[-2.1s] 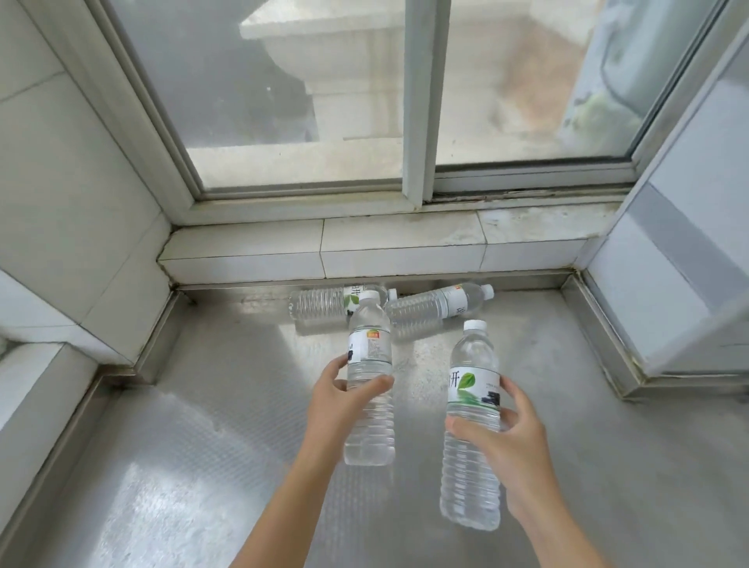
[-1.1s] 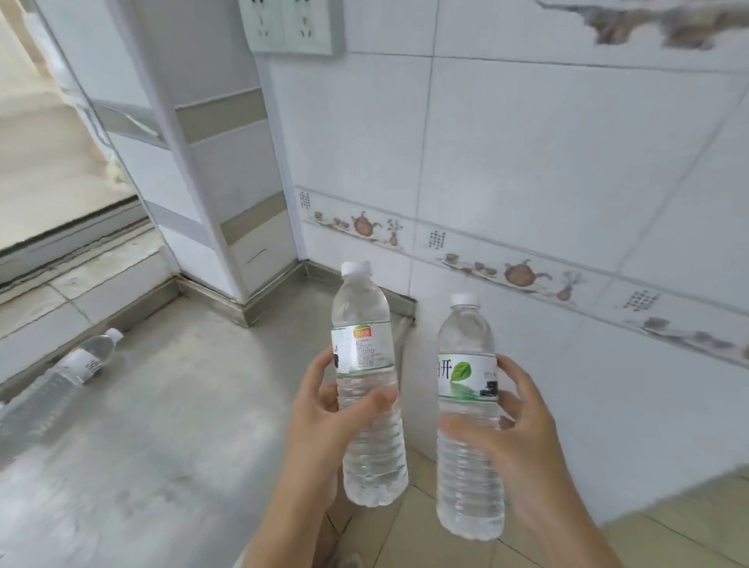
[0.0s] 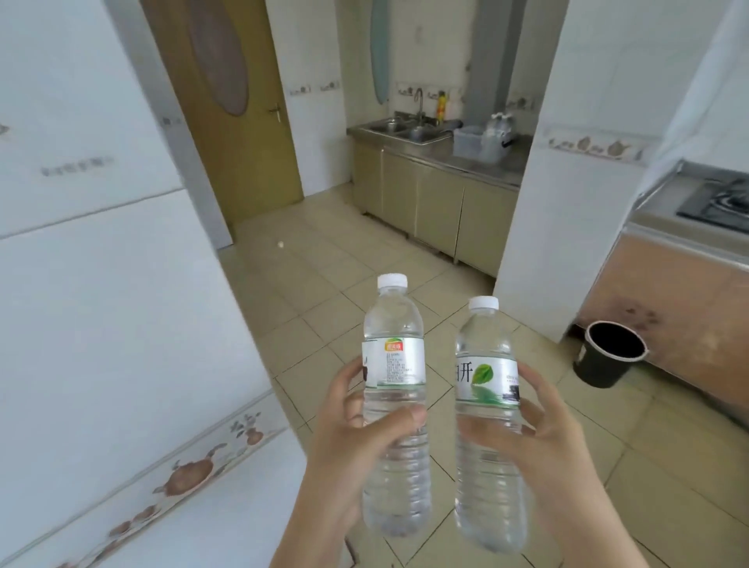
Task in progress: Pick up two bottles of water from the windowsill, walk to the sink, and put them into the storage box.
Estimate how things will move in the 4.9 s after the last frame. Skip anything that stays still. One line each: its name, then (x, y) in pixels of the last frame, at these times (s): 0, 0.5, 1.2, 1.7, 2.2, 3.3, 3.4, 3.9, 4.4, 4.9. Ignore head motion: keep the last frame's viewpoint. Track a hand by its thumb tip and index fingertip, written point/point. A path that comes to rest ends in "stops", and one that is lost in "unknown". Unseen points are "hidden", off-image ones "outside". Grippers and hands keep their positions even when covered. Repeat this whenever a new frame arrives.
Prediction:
clear water bottle with white cap: (396, 406) (475, 262) (476, 176) (473, 140) (481, 126) (484, 105) (488, 104) (495, 118) (488, 122) (474, 117)
clear water bottle with white cap: (489, 424) (530, 273) (510, 183) (502, 142) (505, 130) (501, 115) (504, 115) (505, 125) (500, 126) (482, 118)
left hand: (425, 423)/(382, 357) (494, 268)/(460, 243) (490, 176)/(464, 169) (483, 140)/(466, 135) (489, 127)/(472, 123) (488, 111)/(481, 102) (492, 111)/(485, 101) (497, 124)/(493, 117) (491, 127)/(487, 120) (477, 124)/(474, 112)
right hand: (456, 433)/(498, 358) (512, 275)/(536, 236) (500, 183)/(512, 158) (493, 146)/(505, 122) (499, 128)/(505, 116) (493, 112)/(507, 105) (495, 114)/(509, 106) (495, 126)/(504, 117) (490, 127)/(501, 116) (475, 117)/(486, 108)

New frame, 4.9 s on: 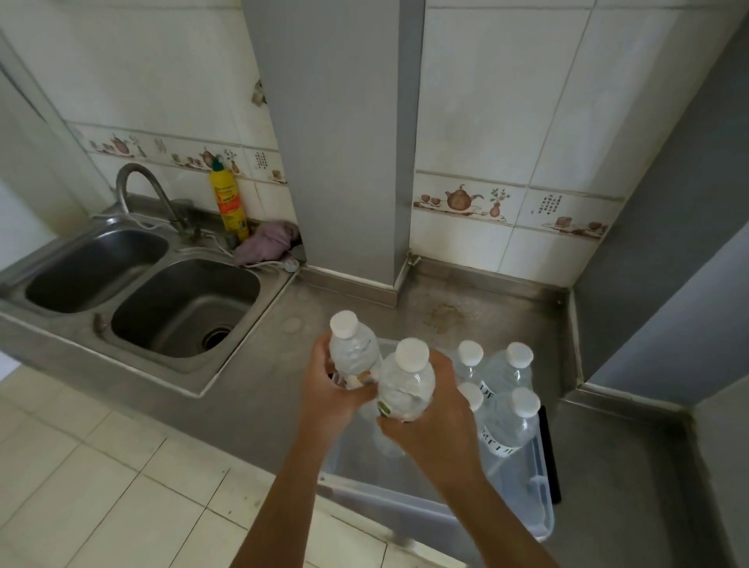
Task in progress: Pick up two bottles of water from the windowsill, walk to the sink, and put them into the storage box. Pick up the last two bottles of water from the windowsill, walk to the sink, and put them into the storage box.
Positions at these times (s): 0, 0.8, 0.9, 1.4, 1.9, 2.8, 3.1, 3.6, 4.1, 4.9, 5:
clear water bottle with white cap: (356, 363) (376, 359) (374, 358) (368, 358) (368, 358) hidden hidden hidden hidden hidden hidden
clear water bottle with white cap: (404, 392) (409, 355) (408, 355) (405, 363) (405, 363) hidden hidden hidden hidden hidden hidden
left hand: (381, 386)/(349, 337) (392, 378)/(365, 336) (391, 377)/(366, 336) (383, 364)/(358, 322) (421, 499)/(426, 460) unknown
right hand: (378, 413)/(410, 353) (403, 343)/(418, 336) (398, 347)/(407, 345) (381, 376)/(399, 330) (478, 536)/(508, 481) unknown

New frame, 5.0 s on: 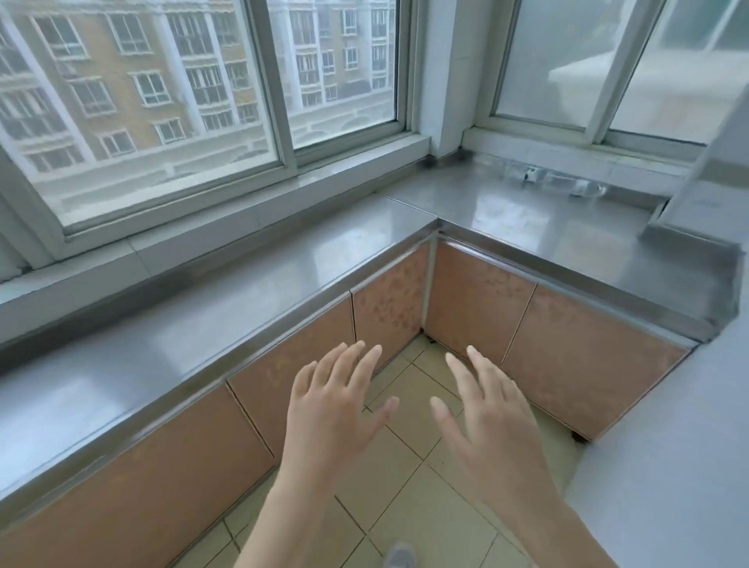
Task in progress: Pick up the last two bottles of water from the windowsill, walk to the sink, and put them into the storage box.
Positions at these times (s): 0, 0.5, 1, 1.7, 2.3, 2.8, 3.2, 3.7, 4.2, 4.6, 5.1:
clear water bottle with green leaf label: (524, 174) (524, 174) (524, 174) (524, 174) (524, 174) (530, 180) (539, 185) (546, 179) (579, 154) (621, 151) (635, 178)
clear water bottle with green leaf label: (573, 186) (573, 186) (573, 186) (573, 186) (573, 186) (571, 177) (573, 204) (569, 194) (599, 179) (643, 193) (641, 249)
left hand: (393, 399)/(374, 358) (465, 247)/(457, 228) (504, 200)/(495, 186) (514, 168)/(512, 157) (521, 172)/(530, 162) (528, 179)/(529, 172) (550, 180)/(537, 185) (553, 177)/(550, 176) (584, 153)/(586, 142) (620, 151)/(636, 138) (620, 175)/(674, 166)
right hand: (438, 401)/(451, 365) (489, 246)/(500, 236) (529, 187)/(532, 187) (541, 153)/(548, 159) (540, 179)/(547, 170) (540, 173)/(545, 178) (567, 183)/(593, 194) (564, 179)/(589, 181) (587, 164)/(622, 154) (622, 170)/(670, 152) (613, 212)/(676, 185)

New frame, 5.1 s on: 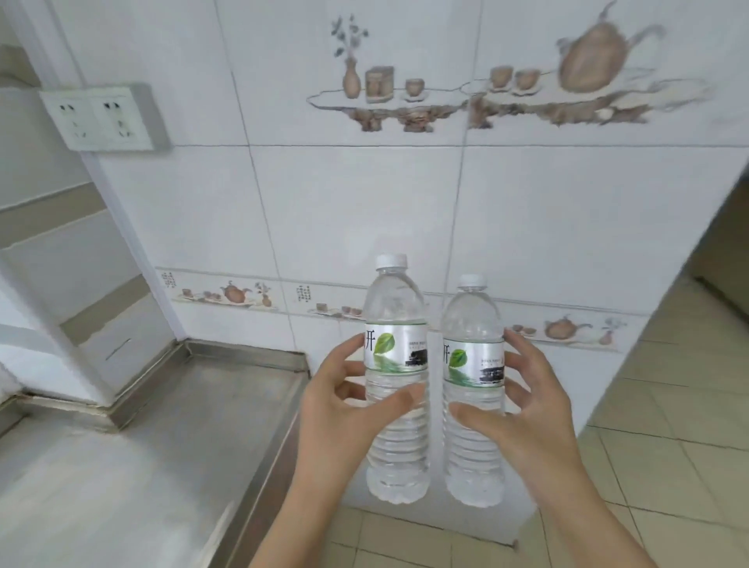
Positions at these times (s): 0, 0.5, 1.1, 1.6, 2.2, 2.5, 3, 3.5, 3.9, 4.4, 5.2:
clear water bottle with green leaf label: (397, 381) (689, 360) outside outside outside outside outside outside outside outside outside
clear water bottle with green leaf label: (474, 391) outside outside outside outside outside outside outside outside outside outside
left hand: (419, 396)/(377, 334) (716, 391)/(666, 314) outside outside outside outside outside outside outside outside outside
right hand: (449, 416)/(495, 331) (728, 398)/outside outside outside outside outside outside outside outside outside outside

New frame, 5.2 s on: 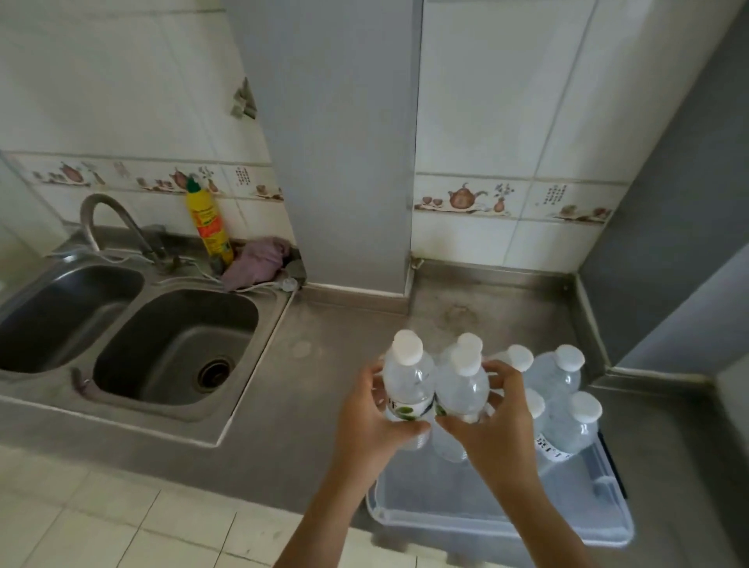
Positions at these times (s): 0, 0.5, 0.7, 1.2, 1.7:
clear water bottle with green leaf label: (408, 392) (403, 405) (406, 412) (408, 421) (401, 397)
clear water bottle with green leaf label: (460, 401) (451, 407) (453, 416) (454, 429) (438, 415)
left hand: (427, 433)/(396, 375) (429, 438)/(392, 391) (429, 446)/(395, 394) (388, 444)/(388, 382) (377, 403)/(391, 359)
right hand: (435, 414)/(479, 367) (430, 416)/(462, 380) (429, 423)/(463, 382) (440, 437)/(464, 379) (440, 436)/(441, 376)

